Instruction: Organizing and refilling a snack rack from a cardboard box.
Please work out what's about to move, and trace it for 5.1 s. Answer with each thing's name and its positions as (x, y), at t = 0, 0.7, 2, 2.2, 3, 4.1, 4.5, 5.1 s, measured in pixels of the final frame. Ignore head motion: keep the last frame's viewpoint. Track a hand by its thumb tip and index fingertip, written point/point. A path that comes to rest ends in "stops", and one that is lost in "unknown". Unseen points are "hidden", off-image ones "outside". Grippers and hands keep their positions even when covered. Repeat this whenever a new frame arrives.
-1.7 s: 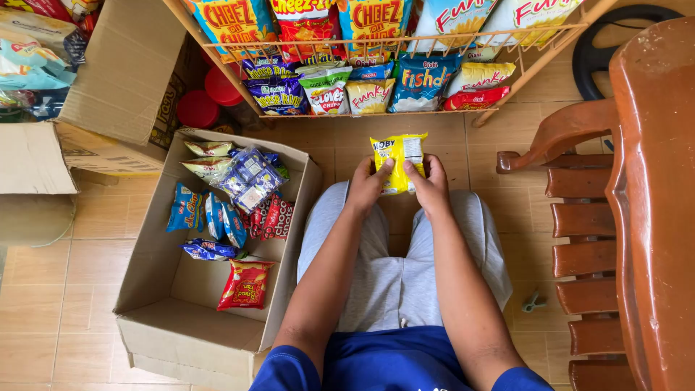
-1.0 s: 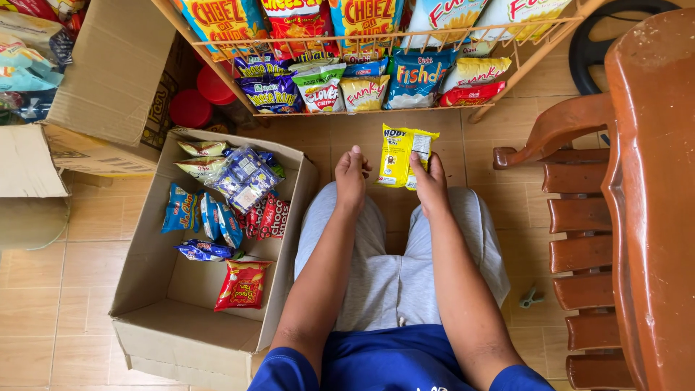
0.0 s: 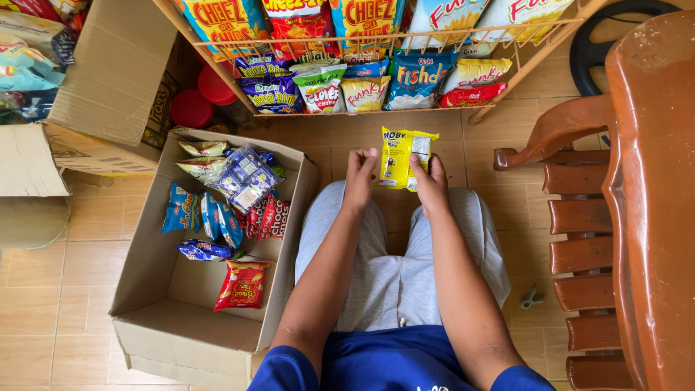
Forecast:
yellow Moby snack bag: (405, 159) (400, 161) (397, 162) (393, 168) (397, 170) stops
left hand: (374, 154)/(372, 154) (379, 154)/(384, 155) (391, 158)/(385, 154) (396, 162)/(394, 156) (377, 152)/(383, 160) (370, 151)/(379, 156) (385, 155)/(394, 158) (379, 155)/(392, 160)
right hand: (413, 156)/(412, 155) (407, 161)/(408, 155) (411, 162)/(409, 149) (410, 167)/(410, 151) (407, 162)/(404, 156) (407, 164)/(404, 157) (411, 162)/(409, 153) (432, 153)/(424, 148)

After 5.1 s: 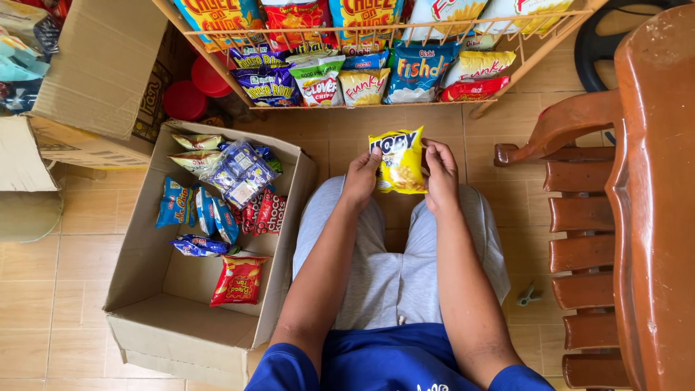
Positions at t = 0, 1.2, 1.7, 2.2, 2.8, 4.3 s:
left hand: (378, 149)/(390, 154) (389, 161)/(378, 141) (408, 170)/(390, 149) (393, 158)/(385, 150) (401, 162)/(383, 144) (400, 166)/(372, 139)
right hand: (432, 148)/(424, 142) (402, 166)/(410, 150) (425, 153)/(418, 159) (423, 152)/(413, 162) (428, 157)/(413, 158) (409, 173)/(404, 158)

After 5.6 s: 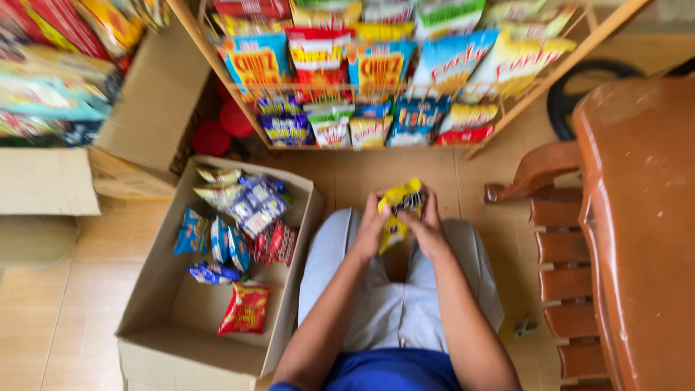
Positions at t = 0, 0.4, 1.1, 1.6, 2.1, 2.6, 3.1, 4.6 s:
yellow Moby snack bag: (400, 212) (428, 119) outside outside outside outside outside outside
left hand: (388, 204)/(391, 192) (424, 135)/(402, 89) outside outside outside outside outside (299, 251)/(287, 242)
right hand: (404, 211)/(414, 186) (442, 143)/(456, 74) outside outside outside outside outside (292, 199)/(285, 198)

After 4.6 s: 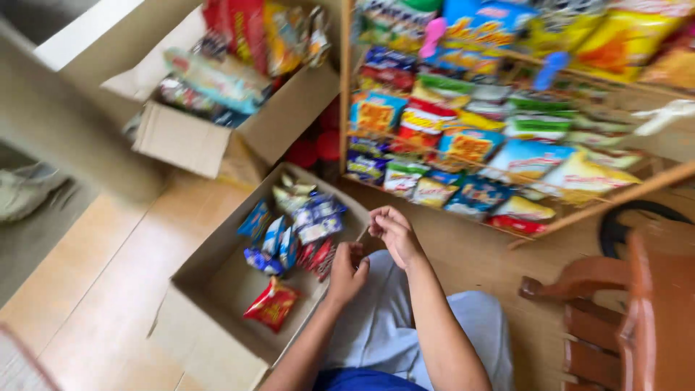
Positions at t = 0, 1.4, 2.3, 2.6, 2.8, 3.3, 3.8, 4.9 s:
red Bread Pan snack bag: (273, 304) (298, 257) (436, 257) (439, 254) (441, 252) (436, 245) (427, 228) (430, 248)
left hand: (366, 258)/(360, 247) (281, 267)/(274, 253) (423, 240)/(425, 247) (427, 238)/(427, 241) (439, 247)/(429, 238) (434, 239)/(426, 236) (418, 223)/(414, 225) (422, 237)/(412, 235)
right hand: (380, 215)/(375, 212) (313, 252)/(315, 243) (451, 258)/(449, 253) (454, 250)/(446, 251) (455, 252)/(449, 250) (467, 254)/(453, 247) (450, 215)/(463, 199) (463, 253)/(442, 244)

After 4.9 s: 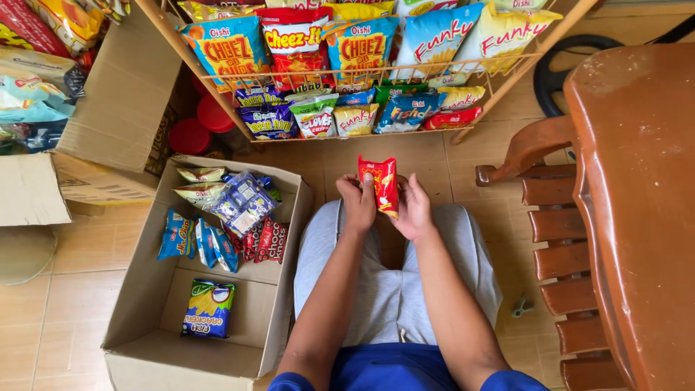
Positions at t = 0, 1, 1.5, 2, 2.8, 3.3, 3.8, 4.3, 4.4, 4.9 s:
red Bread Pan snack bag: (379, 186) (386, 179) (386, 178) (404, 157) outside outside outside outside outside outside
left hand: (367, 174)/(357, 176) (377, 173)/(380, 168) (377, 174)/(376, 177) (379, 168)/(382, 156) outside outside outside outside outside outside
right hand: (415, 174)/(391, 174) (395, 175)/(395, 169) (398, 174)/(399, 170) (393, 172)/(410, 152) outside outside outside outside outside outside

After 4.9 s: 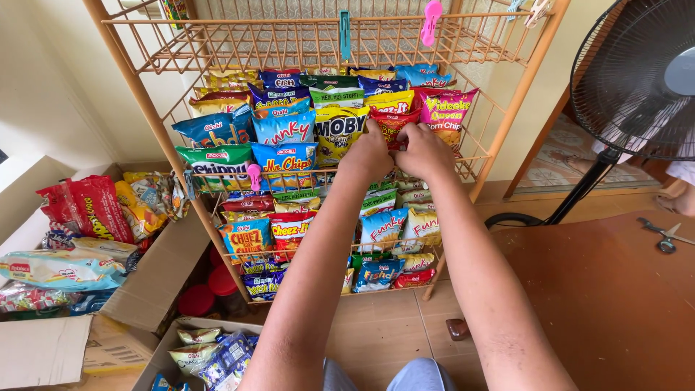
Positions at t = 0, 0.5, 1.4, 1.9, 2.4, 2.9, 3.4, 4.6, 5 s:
left hand: (385, 156)/(368, 127) (383, 157)/(371, 114) (384, 157)/(382, 117) (387, 158)/(390, 136) (356, 241)/(353, 214) outside outside outside outside
right hand: (394, 158)/(401, 140) (406, 157)/(399, 119) (406, 152)/(415, 125) (402, 149)/(415, 127) (400, 194)/(414, 172) (254, 370)/(249, 358) outside outside outside

